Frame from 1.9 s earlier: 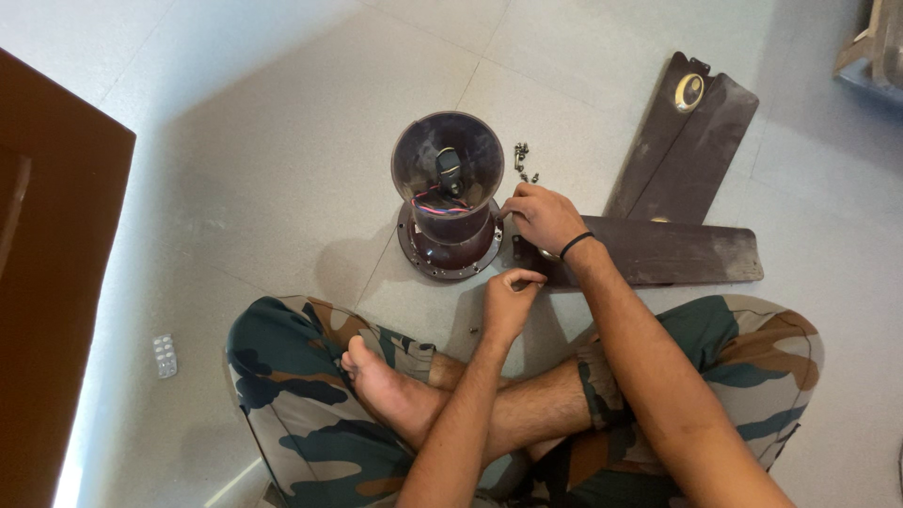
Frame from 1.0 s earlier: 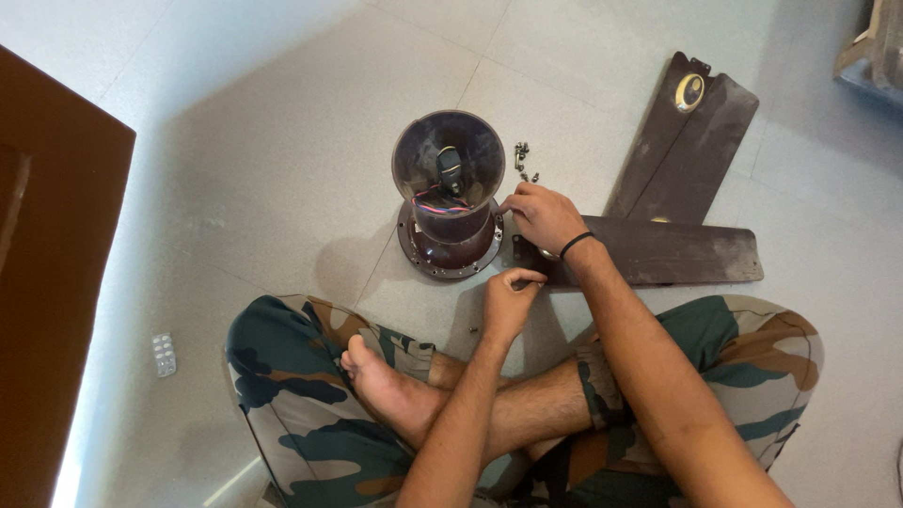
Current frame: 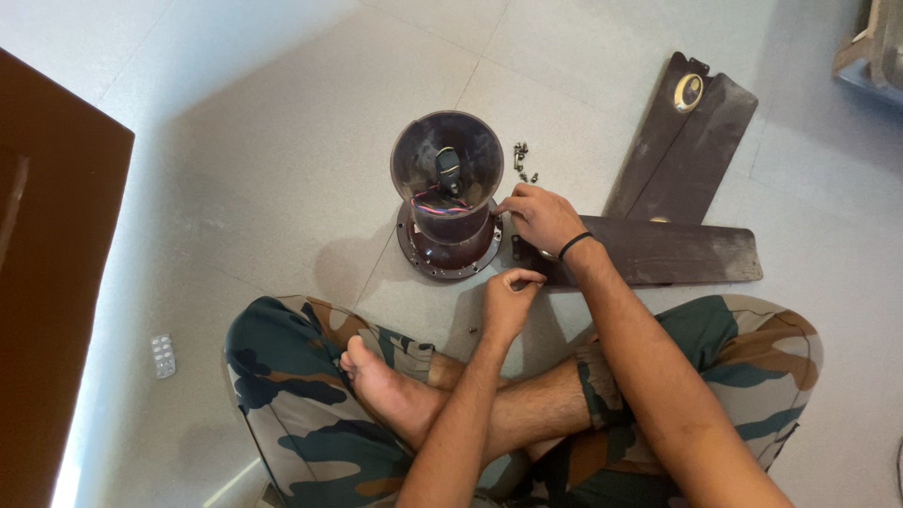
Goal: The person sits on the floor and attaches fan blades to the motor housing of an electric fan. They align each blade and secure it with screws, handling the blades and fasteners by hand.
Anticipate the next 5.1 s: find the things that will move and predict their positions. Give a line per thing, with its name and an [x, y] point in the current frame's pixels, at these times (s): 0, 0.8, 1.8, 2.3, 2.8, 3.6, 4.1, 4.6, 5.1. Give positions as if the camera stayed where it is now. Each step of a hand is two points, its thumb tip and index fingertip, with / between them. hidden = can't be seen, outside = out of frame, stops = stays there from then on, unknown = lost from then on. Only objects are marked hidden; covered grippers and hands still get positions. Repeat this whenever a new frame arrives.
small metal screw: [497, 214] hidden hidden [526, 202] [506, 215] stops
left hand: [538, 281]/[543, 277] [535, 280]/[542, 277] [516, 266]/[505, 256] [523, 267]/[517, 252] [521, 265]/[513, 250] [521, 264]/[512, 248] [518, 262]/[509, 245] [523, 263]/[515, 246] [518, 259]/[508, 241]
right hand: [517, 213]/[499, 211] [573, 189]/[561, 187] [560, 182]/[549, 180] [530, 204]/[527, 194] [514, 218]/[510, 209] [509, 216]/[505, 213] [508, 213]/[505, 208] stops

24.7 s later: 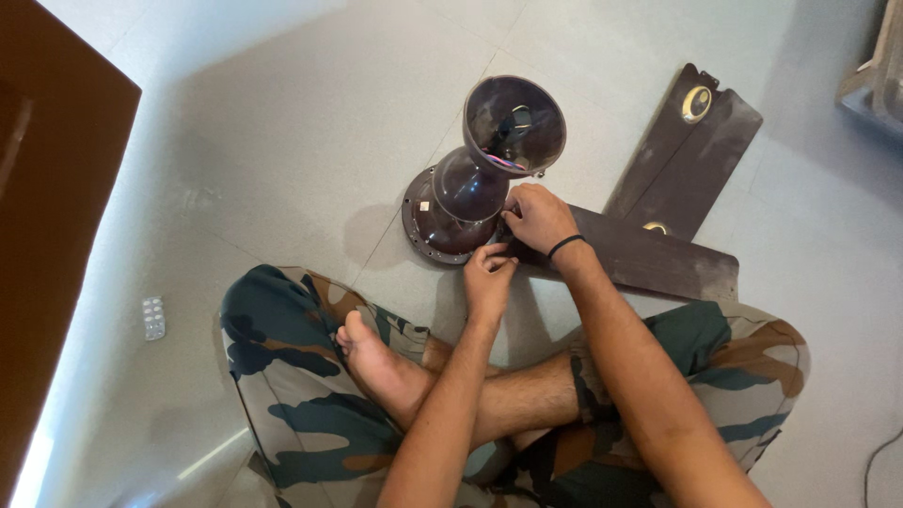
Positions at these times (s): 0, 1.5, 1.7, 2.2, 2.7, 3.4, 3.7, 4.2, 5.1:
brown fan blade with gold oval: [626, 253] [625, 255] [625, 257] [624, 258] [630, 259] [621, 256] [626, 259] [647, 258] [642, 259]
right hand: [508, 216]/[513, 211] [507, 211]/[510, 206] [507, 213]/[508, 206] [507, 211]/[506, 204] [505, 211]/[509, 202] [506, 212]/[510, 206] [504, 212]/[508, 206] [541, 286]/[530, 198] [540, 284]/[528, 204]

